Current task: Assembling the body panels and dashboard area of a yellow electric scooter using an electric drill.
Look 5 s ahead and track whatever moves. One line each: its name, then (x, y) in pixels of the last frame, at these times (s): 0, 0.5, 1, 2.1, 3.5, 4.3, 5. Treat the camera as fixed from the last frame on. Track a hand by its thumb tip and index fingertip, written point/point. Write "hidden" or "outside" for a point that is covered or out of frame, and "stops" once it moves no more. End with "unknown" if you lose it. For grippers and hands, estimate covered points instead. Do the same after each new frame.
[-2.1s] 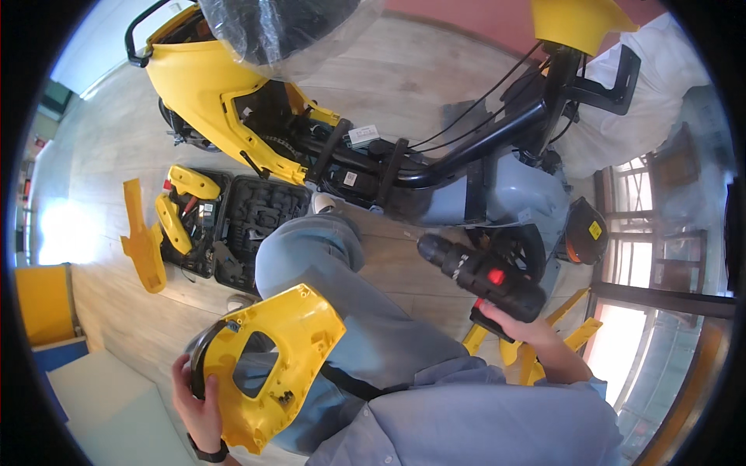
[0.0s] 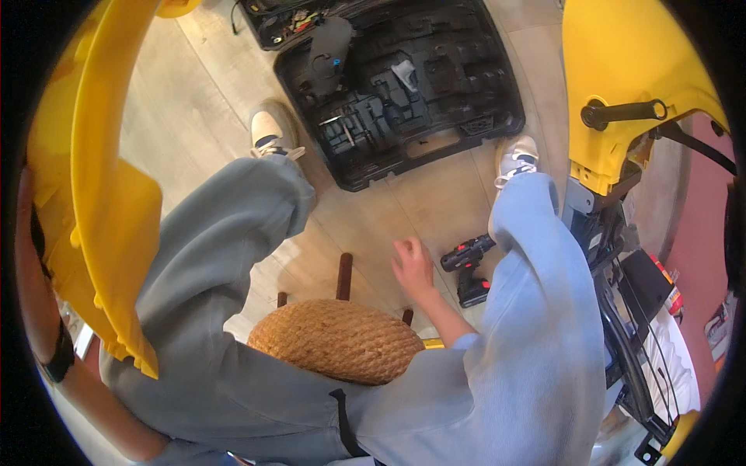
yellow body panel with oval opening: hidden (110, 175) (138, 170) (171, 113) (158, 181) hidden hidden
curved black trim handle: hidden (34, 208) hidden (43, 138) hidden hidden hidden
right hand: (397, 259)/(400, 244) (405, 219)/(401, 212) (433, 149)/(431, 151) (427, 142)/(441, 134) (424, 265)/(375, 260) unknown

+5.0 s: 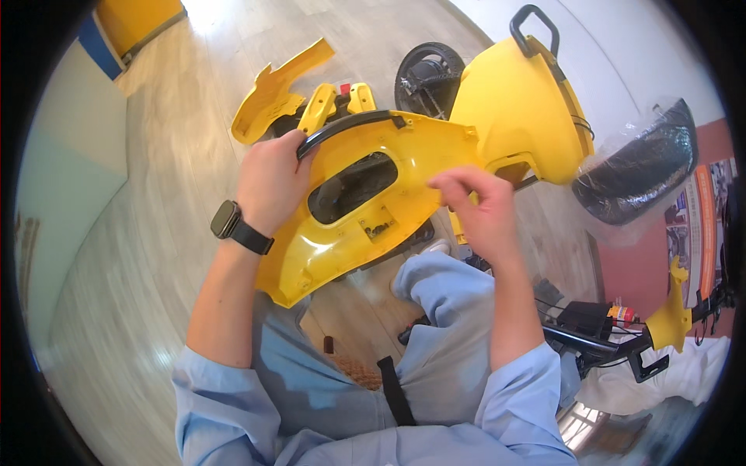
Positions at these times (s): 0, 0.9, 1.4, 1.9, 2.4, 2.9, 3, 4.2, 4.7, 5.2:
black and red cordless drill: (406, 334) (430, 327) (440, 332) (559, 375) (546, 355) (545, 370) (545, 373) (538, 369) (537, 365) (541, 354)
yellow body panel with oval opening: (367, 207) (404, 305) (387, 355) (387, 355) (379, 364) stops
curved black trim handle: (344, 123) (343, 199) (362, 293) (360, 302) (353, 318) (350, 324) (349, 325) (350, 323) stops
left hand: (311, 149)/(304, 149) (338, 254)/(329, 238) (348, 340)/(339, 329) (320, 341)/(317, 331) (308, 345)/(307, 340) (305, 346)/(303, 343) (304, 346)/(302, 343) (306, 343)/(302, 345) (302, 340)/(298, 341) (325, 358)/(305, 336)
right hand: (441, 183)/(438, 184) (428, 353)/(438, 346) (444, 349)/(457, 343) (531, 410)/(538, 393) (509, 409)/(519, 391) (499, 423)/(507, 411) (498, 426)/(506, 413) (503, 428)/(503, 405) (504, 424)/(507, 401) (512, 415)/(517, 396)

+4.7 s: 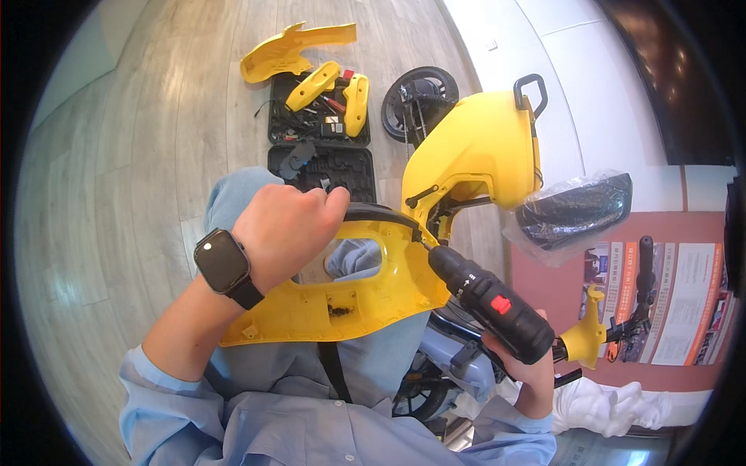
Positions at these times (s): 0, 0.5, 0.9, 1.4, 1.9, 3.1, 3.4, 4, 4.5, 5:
black and red cordless drill: (495, 308) (487, 307) (489, 306) (481, 347) (433, 354) (415, 368) (359, 344) (344, 320) (352, 320) (361, 337)
yellow body panel with oval opening: (347, 289) (351, 290) (377, 277) (377, 277) (377, 277) (377, 277) (377, 277) (391, 262) (409, 259) (533, 297)
curved black trim handle: (364, 212) (368, 210) (331, 207) (351, 206) (379, 252) (397, 203) (398, 144) (429, 131) (445, 143) (552, 201)
left hand: (318, 216)/(316, 214) (343, 234)/(336, 203) (421, 251)/(440, 239) (447, 245)/(451, 239) (385, 322)/(390, 316) (374, 229)/(396, 215) (381, 182)/(398, 175) (432, 187)/(419, 137) (438, 197)/(441, 165) (553, 260)/(561, 212)
right hand: (486, 339)/(490, 312) (486, 338)/(492, 316) (486, 342)/(495, 323) (481, 367)/(486, 355) (456, 371)/(470, 353) (452, 365)/(473, 352) (392, 360)/(409, 348) (362, 327)/(380, 319) (359, 317)/(374, 313) (519, 321)/(502, 312)

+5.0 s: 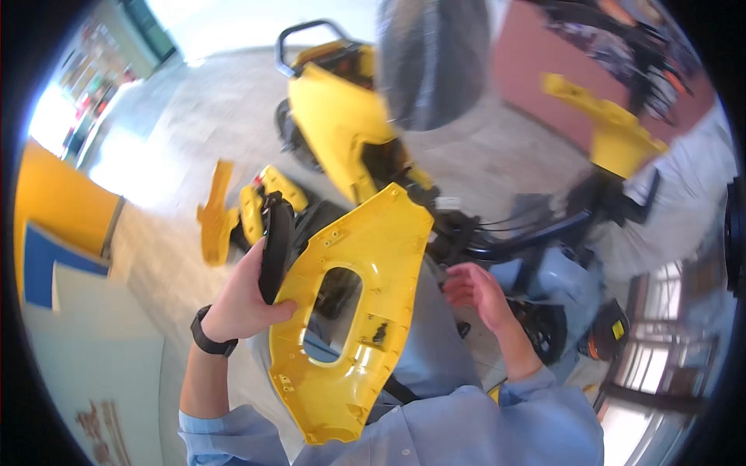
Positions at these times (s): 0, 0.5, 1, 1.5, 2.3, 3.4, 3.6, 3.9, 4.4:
yellow body panel with oval opening: (356, 315) (416, 327) (571, 353) (549, 373) (520, 367) (498, 371) stops
curved black trim handle: (276, 247) (502, 299) (547, 294) (592, 383) (578, 365) (574, 368) (579, 371) (571, 369) (542, 385)
left hand: (295, 308)/(290, 238) (460, 357)/(502, 287) (541, 307)/(532, 270) (580, 387)/(574, 378) (560, 370)/(555, 366) (552, 373)/(552, 364) (559, 371)/(560, 361) (560, 371)/(561, 360) (554, 368)/(550, 364)
right hand: (473, 267)/(451, 272) (562, 347)/(545, 329) (622, 423)/(626, 411) (557, 413)/(560, 412) (533, 394)/(532, 394) (513, 402)/(506, 404) (549, 370)/(538, 367) (557, 366)/(554, 358) (528, 392)/(528, 391)

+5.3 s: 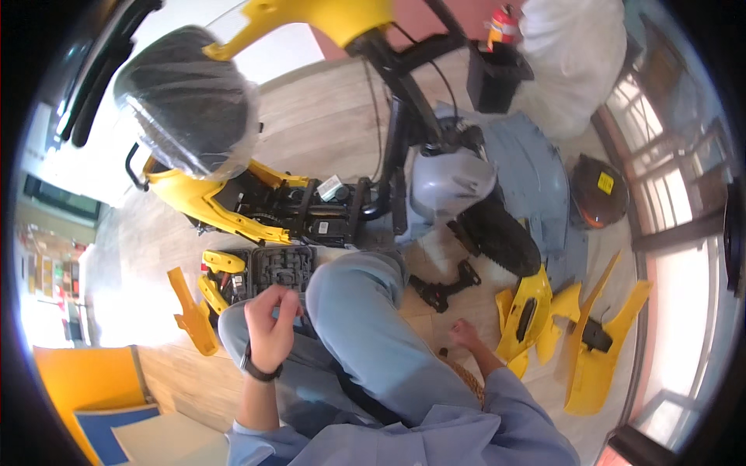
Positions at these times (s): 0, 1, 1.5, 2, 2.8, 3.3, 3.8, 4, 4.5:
yellow handlebar dashboard cover: (326, 14) (326, 14) (314, 5) (283, 12) (301, 32) (322, 38) (324, 44) (323, 44) (329, 38)
left hand: (305, 292)/(306, 306) (313, 195)/(309, 217) (286, 199)/(284, 218) (274, 193)/(273, 210) (275, 196)/(273, 212) (283, 191)/(280, 207) stops
right hand: (469, 328)/(471, 326) (306, 101)/(294, 115) (292, 14)/(264, 28) (257, 1)/(221, 19) (263, 56)/(221, 52) (295, 60)/(244, 55) (296, 61)/(252, 57) (297, 62)/(256, 58) (303, 57)/(273, 54)

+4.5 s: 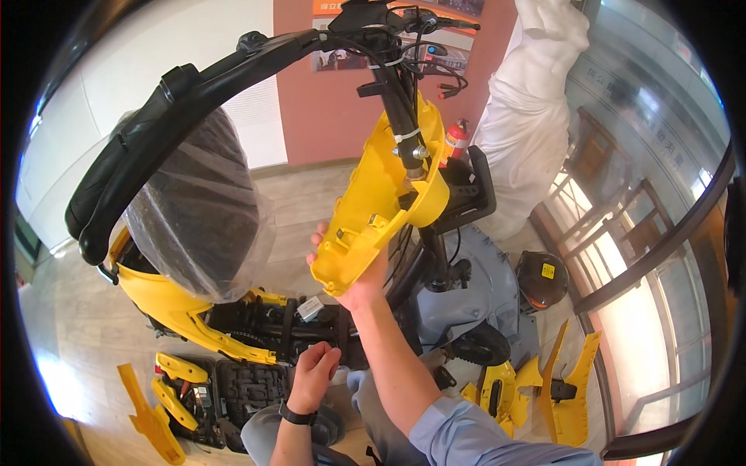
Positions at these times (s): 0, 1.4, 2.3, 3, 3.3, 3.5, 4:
yellow handlebar dashboard cover: (387, 198) (389, 189) (395, 185) (388, 187) (375, 199) (372, 223) (380, 250)
left hand: (336, 352)/(334, 366) (308, 338)/(314, 356) (315, 341)/(320, 359) (316, 343)/(320, 361) (316, 355)/(319, 370) (322, 367)/(330, 375) (316, 378)/(325, 376)
right hand: (380, 222)/(340, 205) (303, 268)/(316, 268) (304, 252)/(328, 216) (309, 234)/(319, 220) (312, 251)/(308, 241) (340, 264)/(320, 247) (263, 353)/(265, 341)

